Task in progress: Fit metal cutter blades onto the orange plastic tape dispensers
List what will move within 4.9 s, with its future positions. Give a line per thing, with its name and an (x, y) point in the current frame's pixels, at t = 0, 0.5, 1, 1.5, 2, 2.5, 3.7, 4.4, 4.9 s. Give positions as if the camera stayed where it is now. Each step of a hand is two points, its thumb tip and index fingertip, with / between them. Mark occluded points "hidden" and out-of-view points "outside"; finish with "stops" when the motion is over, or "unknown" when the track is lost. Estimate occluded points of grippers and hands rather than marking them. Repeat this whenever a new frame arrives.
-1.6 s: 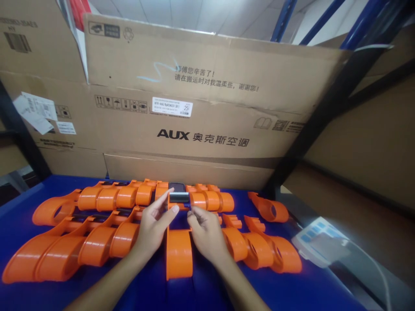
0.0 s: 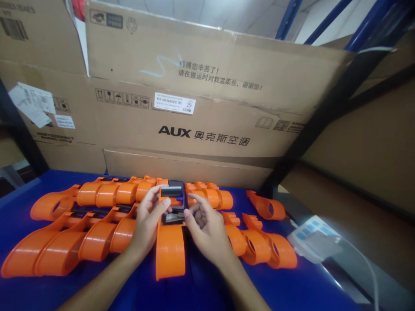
orange tape dispenser: (170, 242) (177, 254) (172, 256) (171, 247) (175, 251) (171, 252) (173, 258) (166, 255) (169, 256)
blue plastic clip: (176, 201) (188, 210) (188, 211) (182, 203) (183, 207) (184, 208) (188, 215) (208, 205) hidden
black roller: (171, 191) (180, 202) (178, 203) (174, 198) (174, 200) (175, 201) (177, 207) (173, 203) (176, 203)
metal cutter blade: (171, 187) (180, 197) (178, 197) (174, 193) (175, 195) (175, 196) (178, 201) (174, 197) (176, 198)
left hand: (170, 197)/(168, 188) (185, 206)/(183, 199) (184, 206)/(182, 202) (178, 198)/(177, 200) (181, 201)/(179, 200) (182, 203)/(180, 198) (183, 206)/(182, 203) (177, 202)/(177, 198) (180, 202)/(179, 201)
right hand: (186, 210)/(186, 195) (191, 213)/(188, 194) (189, 213)/(186, 191) (187, 213)/(183, 193) (191, 215)/(185, 196) (190, 215)/(185, 197) (190, 218)/(186, 203) (209, 202)/(203, 197) (204, 209)/(193, 202)

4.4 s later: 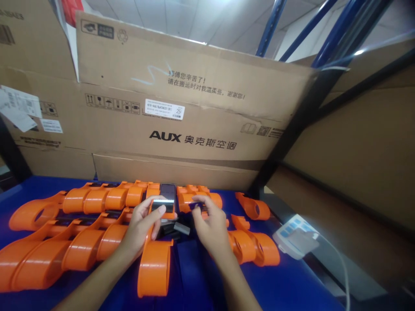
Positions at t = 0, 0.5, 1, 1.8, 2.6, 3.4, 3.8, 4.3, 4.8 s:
orange tape dispenser: (155, 259) (158, 260) (161, 261) (161, 257) (164, 265) (167, 264) (155, 252) (156, 251) (162, 241)
black roller: (163, 206) (165, 206) (166, 209) (179, 227) hidden hidden hidden hidden hidden
metal cutter blade: (163, 200) (166, 201) (164, 202) (163, 199) (171, 206) (175, 206) (200, 193) (179, 224) hidden
left hand: (166, 205)/(167, 201) (169, 206)/(168, 205) (171, 207)/(171, 206) (167, 204)/(167, 204) (174, 211)/(174, 210) (176, 212)/(176, 209) (160, 199)/(164, 197) (159, 198)/(163, 198) (151, 193)/(156, 190)
right hand: (198, 204)/(192, 200) (193, 212)/(183, 205) (179, 217)/(173, 204) (179, 227)/(173, 224) (183, 209)/(179, 209) (186, 206)/(185, 208) (208, 196)/(206, 199) (183, 219)/(183, 222) (181, 225)/(179, 216)

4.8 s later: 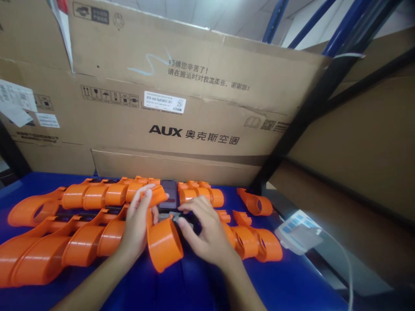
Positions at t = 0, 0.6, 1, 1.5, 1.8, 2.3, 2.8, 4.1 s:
orange tape dispenser: (163, 237) (177, 205) (240, 180) (232, 195) (227, 199) stops
orange tape dispenser: (257, 204) (257, 204) (257, 204) (257, 204) (256, 203) (255, 201) hidden (151, 246)
blue plastic clip: hidden hidden hidden hidden hidden hidden (220, 151) (175, 198)
left hand: (151, 189)/(156, 186) (150, 188)/(151, 179) (159, 194)/(168, 194) (174, 205)/(171, 219) (179, 210)/(174, 223) (181, 213)/(177, 226) (173, 204)/(175, 203) (167, 197)/(163, 184)
right hand: (183, 221)/(180, 212) (184, 215)/(189, 192) (241, 178)/(248, 173) (228, 187)/(235, 188) (240, 184)/(244, 186) (252, 193)/(258, 193) (233, 172)/(244, 169) (179, 203)/(180, 209)

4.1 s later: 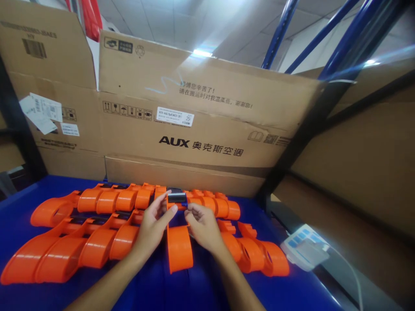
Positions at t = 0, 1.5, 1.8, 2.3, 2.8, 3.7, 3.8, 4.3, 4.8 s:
orange tape dispenser: (179, 242) (171, 238) (176, 241) (182, 248) (189, 253) (184, 255) (180, 251) (181, 253) (184, 257)
blue plastic clip: (182, 206) (174, 196) (174, 199) (177, 211) (187, 215) (184, 213) (181, 209) (180, 211) (184, 214)
black roller: (176, 199) (165, 194) (167, 195) (173, 201) (180, 208) (175, 208) (171, 205) (172, 205) (174, 208)
metal cutter blade: (176, 194) (165, 190) (167, 191) (173, 196) (180, 202) (175, 203) (172, 200) (173, 201) (174, 203)
left hand: (175, 205)/(171, 192) (164, 196)/(164, 191) (166, 198)/(166, 192) (172, 205)/(170, 195) (182, 212)/(180, 207) (179, 209)/(178, 209) (176, 206)/(174, 205) (177, 207)/(174, 208) (179, 210)/(174, 210)
right hand: (186, 211)/(187, 218) (199, 229)/(198, 229) (198, 233)/(200, 236) (193, 217)/(190, 214) (188, 217)/(187, 205) (185, 218)/(183, 206) (184, 218)/(182, 203) (188, 218)/(183, 202) (186, 220)/(184, 206)

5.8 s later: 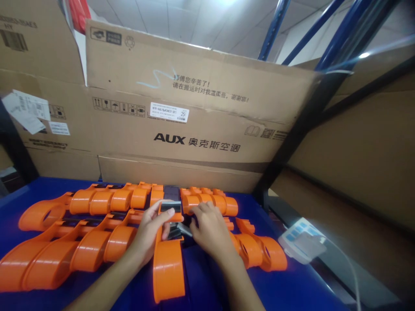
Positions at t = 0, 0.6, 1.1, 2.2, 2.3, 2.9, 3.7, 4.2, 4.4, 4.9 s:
orange tape dispenser: (168, 261) (174, 263) (172, 262) (169, 266) (169, 266) (170, 263) (175, 273) (176, 273) (175, 271) (160, 251)
black roller: (171, 208) (173, 211) (187, 210) hidden hidden hidden hidden hidden hidden hidden
metal cutter blade: (171, 202) (172, 205) (171, 203) (173, 206) (173, 206) (173, 204) (183, 214) (184, 212) (186, 211) (193, 206)
left hand: (175, 208)/(170, 210) (180, 213)/(178, 209) (176, 210)/(173, 209) (177, 212)/(172, 212) (177, 212)/(172, 211) (177, 211)/(175, 208) (188, 225)/(188, 215) (186, 222)/(185, 213) (184, 220)/(183, 212) (163, 200)/(167, 198)
right hand: (197, 218)/(191, 216) (184, 217)/(177, 207) (193, 213)/(188, 208) (181, 227)/(177, 231) (182, 227)/(176, 231) (192, 208)/(186, 201) (183, 215)/(182, 211) (185, 213)/(186, 208) (187, 211)/(189, 213) (194, 207)/(194, 211)

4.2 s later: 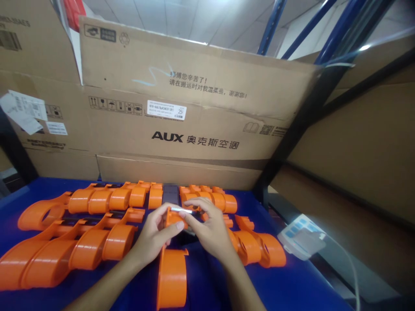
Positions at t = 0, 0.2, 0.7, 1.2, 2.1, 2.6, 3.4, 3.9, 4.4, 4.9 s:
orange tape dispenser: (172, 270) (172, 268) (157, 249) (158, 251) (169, 216) (181, 208) (244, 204) stops
metal cutter blade: (182, 210) (183, 208) (191, 204) (179, 223) hidden hidden hidden hidden hidden hidden
left hand: (184, 220)/(183, 211) (182, 218)/(181, 209) (161, 198)/(165, 196) (162, 199)/(166, 196) (154, 196)/(145, 184) (169, 203)/(165, 185) (178, 214)/(183, 216) (187, 230)/(190, 231) (120, 250)/(134, 223) (89, 255)/(111, 219)
right hand: (183, 211)/(184, 206) (184, 209)/(186, 211) (192, 205)/(192, 208) (183, 221)/(180, 221) (175, 230)/(175, 207) (190, 206)/(192, 195) (244, 194)/(252, 196) (236, 193)/(237, 189) (193, 192)/(190, 190) (192, 198)/(187, 197)

